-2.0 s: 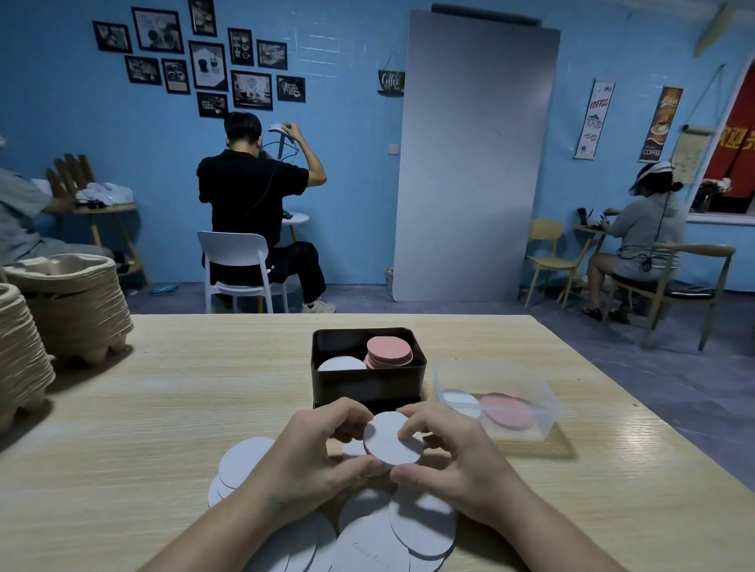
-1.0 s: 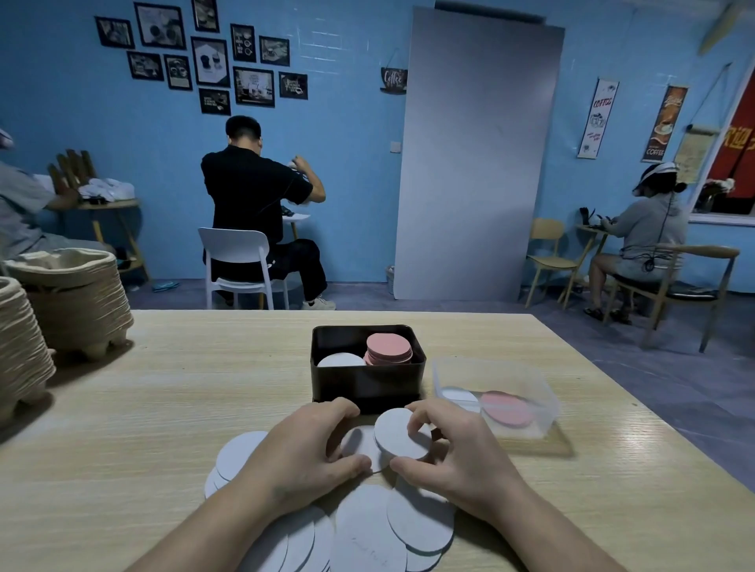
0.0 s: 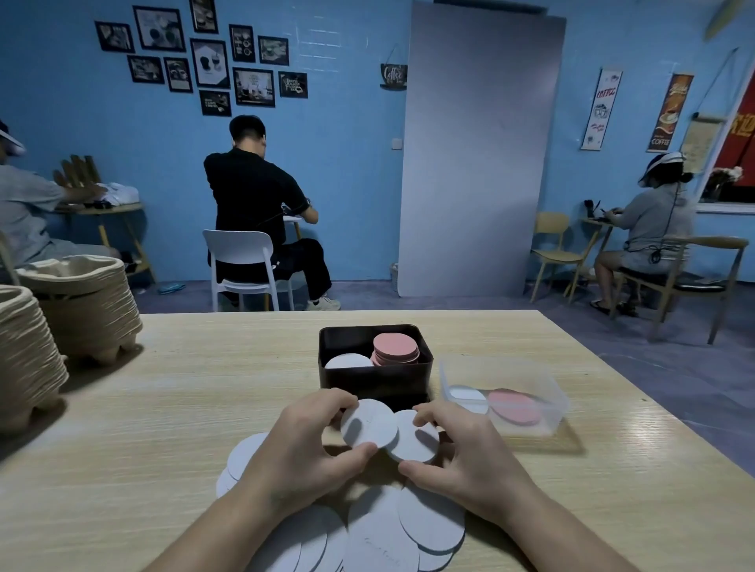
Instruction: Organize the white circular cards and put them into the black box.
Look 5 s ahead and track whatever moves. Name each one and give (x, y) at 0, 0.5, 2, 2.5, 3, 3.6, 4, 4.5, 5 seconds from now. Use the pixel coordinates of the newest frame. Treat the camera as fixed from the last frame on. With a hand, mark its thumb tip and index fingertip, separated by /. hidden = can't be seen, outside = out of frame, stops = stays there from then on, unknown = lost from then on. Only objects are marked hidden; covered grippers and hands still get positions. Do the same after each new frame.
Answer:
stack of white round cards: (413, 436) (412, 441) (375, 377) (346, 326) (340, 341) (341, 360) stops
white round card: (369, 425) (390, 424) hidden hidden hidden hidden hidden hidden hidden
stack of white round cards: (251, 455) (251, 455) (251, 455) (251, 455) (251, 455) (251, 455) (251, 455) (250, 457) (273, 448)
left hand: (372, 446)/(359, 418) (384, 449)/(377, 409) (330, 391)/(327, 375) (321, 410)/(323, 356) (323, 408)/(327, 356) (310, 406)/(315, 377) (261, 470)/(270, 447) (228, 472)/(254, 434) (263, 463)/(271, 421)
right hand: (404, 467)/(417, 431) (400, 463)/(420, 438) (378, 404)/(394, 383) (344, 342)/(362, 330) (329, 360)/(355, 343) (353, 344)/(360, 344) (354, 445)/(361, 443) (276, 453)/(283, 441) (281, 472)/(284, 429)

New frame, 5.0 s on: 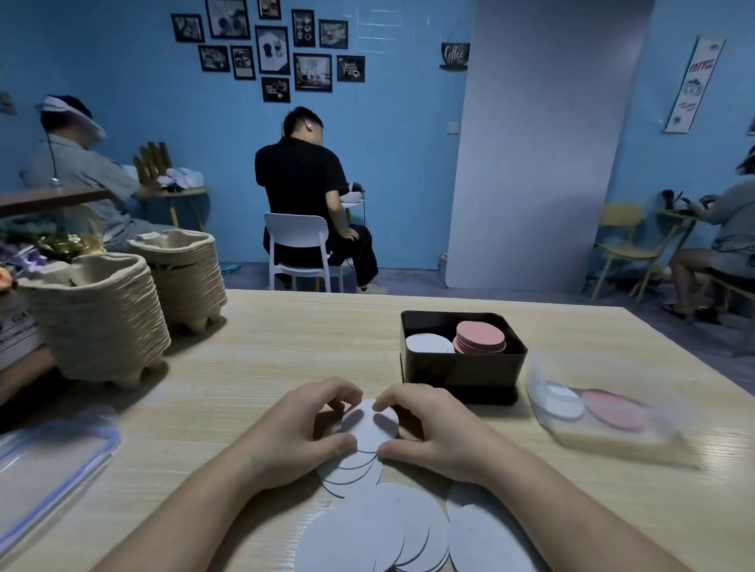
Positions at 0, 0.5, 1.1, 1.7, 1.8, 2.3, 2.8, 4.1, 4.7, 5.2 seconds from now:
stack of white round cards: (369, 426) (402, 410) (398, 411) (390, 401) (392, 403) (403, 417) (404, 418) (400, 407) stops
white round card: (354, 455) (351, 439) (371, 411) hidden hidden hidden hidden hidden hidden hidden
white round card: hidden hidden (351, 465) (351, 465) (351, 465) (351, 465) (344, 427) hidden hidden hidden
white round card: hidden hidden hidden hidden hidden (355, 475) (355, 475) (355, 475) (354, 451) (364, 414)
left hand: (356, 439)/(362, 400) (344, 458)/(348, 402) (369, 430)/(363, 396) (376, 425)/(371, 401) (381, 428)/(374, 403) (358, 456)/(365, 408) (347, 446)/(351, 408) (374, 437)/(371, 395) (352, 473)/(358, 429) (369, 440)/(365, 391)
right hand: (375, 450)/(375, 409) (411, 434)/(411, 399) (396, 435)/(399, 399) (398, 427)/(407, 406) (395, 432)/(403, 406) (399, 449)/(413, 419) (401, 451)/(418, 423) (396, 439)/(412, 409) (401, 440)/(416, 412) (392, 445)/(397, 400)

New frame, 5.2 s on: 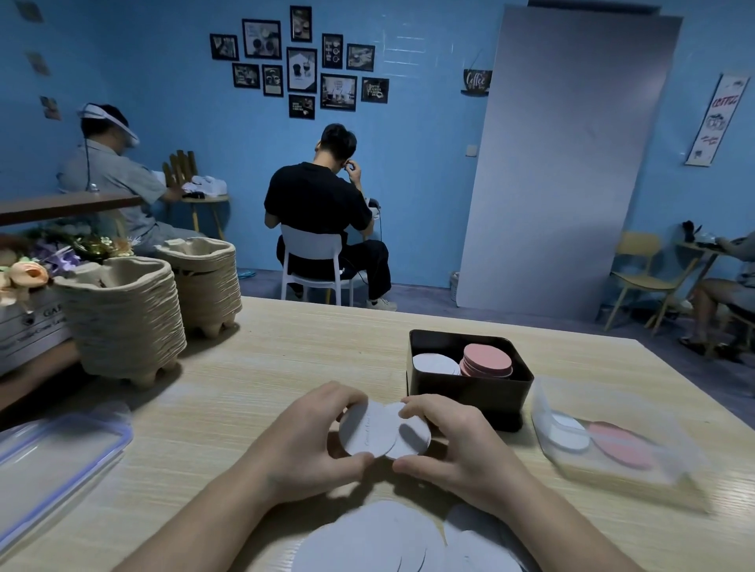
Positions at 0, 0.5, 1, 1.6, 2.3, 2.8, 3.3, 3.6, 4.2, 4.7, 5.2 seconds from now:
stack of white round cards: (406, 430) (403, 427) (397, 425) (394, 431) (454, 339) (440, 345) (435, 361) stops
white round card: (368, 429) (383, 423) hidden hidden hidden hidden hidden hidden hidden hidden hidden
stack of white round cards: hidden hidden hidden hidden hidden hidden hidden hidden outside outside (330, 552)
left hand: (371, 456)/(370, 407) (374, 450)/(370, 401) (385, 451)/(381, 410) (385, 458)/(379, 411) (372, 427)/(370, 405) (379, 433)/(376, 411) (382, 436)/(380, 410) (380, 435)/(377, 412) (344, 451)/(341, 445) (305, 560)/(309, 501) outside/(328, 512)
right hand: (393, 463)/(401, 418) (396, 456)/(411, 428) (390, 457)/(407, 428) (385, 461)/(406, 435) (445, 356)/(459, 344) (431, 356)/(450, 349) (431, 359)/(452, 354) (436, 354)/(452, 352) (421, 484)/(429, 477) outside/(345, 535) outside/(364, 518)

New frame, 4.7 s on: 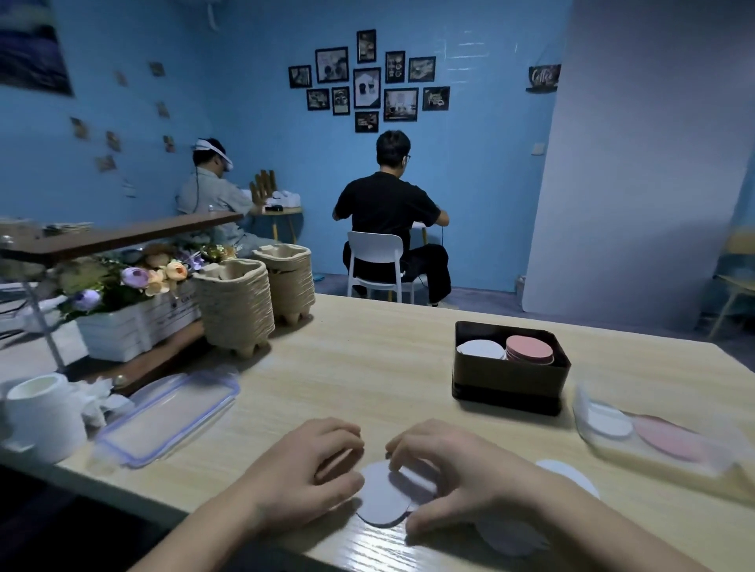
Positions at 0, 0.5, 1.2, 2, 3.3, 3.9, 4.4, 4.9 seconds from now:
stack of white round cards: (383, 493) (382, 479) (435, 416) (442, 421) (483, 440) (477, 432) (475, 433) (489, 444)
white round card: hidden hidden (428, 479) (428, 479) (438, 436) (464, 431) hidden hidden
left hand: (362, 478)/(367, 443) (380, 508)/(381, 451) (430, 442)/(430, 387) (430, 440)/(430, 419) (437, 453)/(432, 416) (459, 454)/(453, 428) (449, 452)/(450, 436) (441, 495)/(445, 439)
right hand: (403, 518)/(393, 467) (413, 498)/(408, 457) (436, 445)/(439, 398) (440, 446)/(456, 428) (476, 470)/(486, 432) (470, 462)/(483, 435) (472, 465)/(492, 442) (486, 474)/(508, 452)

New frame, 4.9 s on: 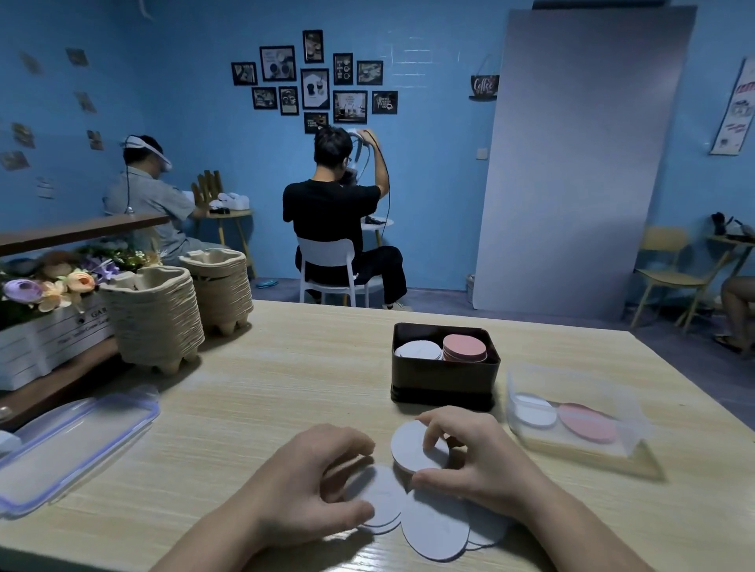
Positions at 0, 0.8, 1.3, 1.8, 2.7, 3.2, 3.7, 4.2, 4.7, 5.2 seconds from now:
stack of white round cards: (420, 447) (416, 440) (417, 439) (402, 439) (425, 398) (429, 326) (415, 348) stops
white round card: (373, 495) (363, 444) (395, 433) hidden hidden hidden hidden hidden hidden hidden
left hand: (370, 506)/(375, 447) (367, 465)/(356, 433) (383, 463)/(376, 411) (391, 472)/(385, 423) (379, 446)/(377, 426) (379, 450)/(371, 441) (381, 451)/(372, 441) (380, 450)/(370, 447) (378, 452)/(370, 442) (382, 491)/(376, 442)
right hand: (416, 478)/(437, 453) (408, 475)/(423, 440) (405, 464)/(420, 442) (396, 471)/(415, 442) (422, 427)/(436, 405) (420, 336)/(435, 328) (406, 352)/(422, 341) (425, 342)/(422, 351) (427, 356)/(422, 360) (415, 459)/(418, 450)

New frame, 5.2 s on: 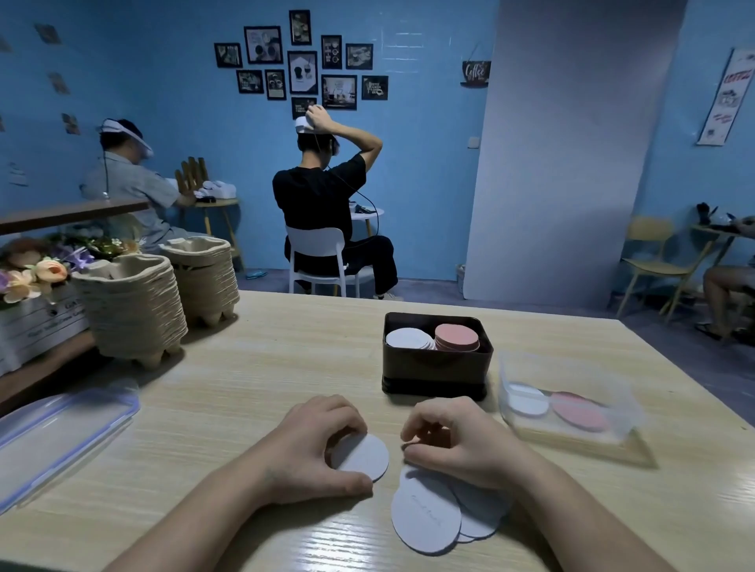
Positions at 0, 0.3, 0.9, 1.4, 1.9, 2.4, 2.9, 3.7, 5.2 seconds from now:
white round card: (360, 458) (362, 430) (357, 430) (371, 437) (399, 441) (409, 433) (495, 433) (491, 428) (471, 434)
white round card: (426, 514) (426, 514) (417, 501) (419, 441) hidden hidden hidden hidden hidden
white round card: hidden hidden hidden hidden hidden hidden (435, 476) (424, 440) (465, 429)
left hand: (373, 486)/(366, 435) (379, 454)/(366, 405) (373, 448)/(359, 401) (382, 460)/(376, 405) (408, 478)/(401, 400) (404, 464)/(387, 435) (451, 452)/(441, 421) (430, 463)/(415, 425) (440, 450)/(440, 430)
right hand: (407, 452)/(410, 443) (414, 465)/(417, 452) (433, 552)/(405, 472) (413, 470)/(411, 412) (402, 470)/(400, 411) (414, 462)/(420, 432) (490, 454)/(492, 420) (489, 455)/(494, 427) (469, 462)/(486, 439)

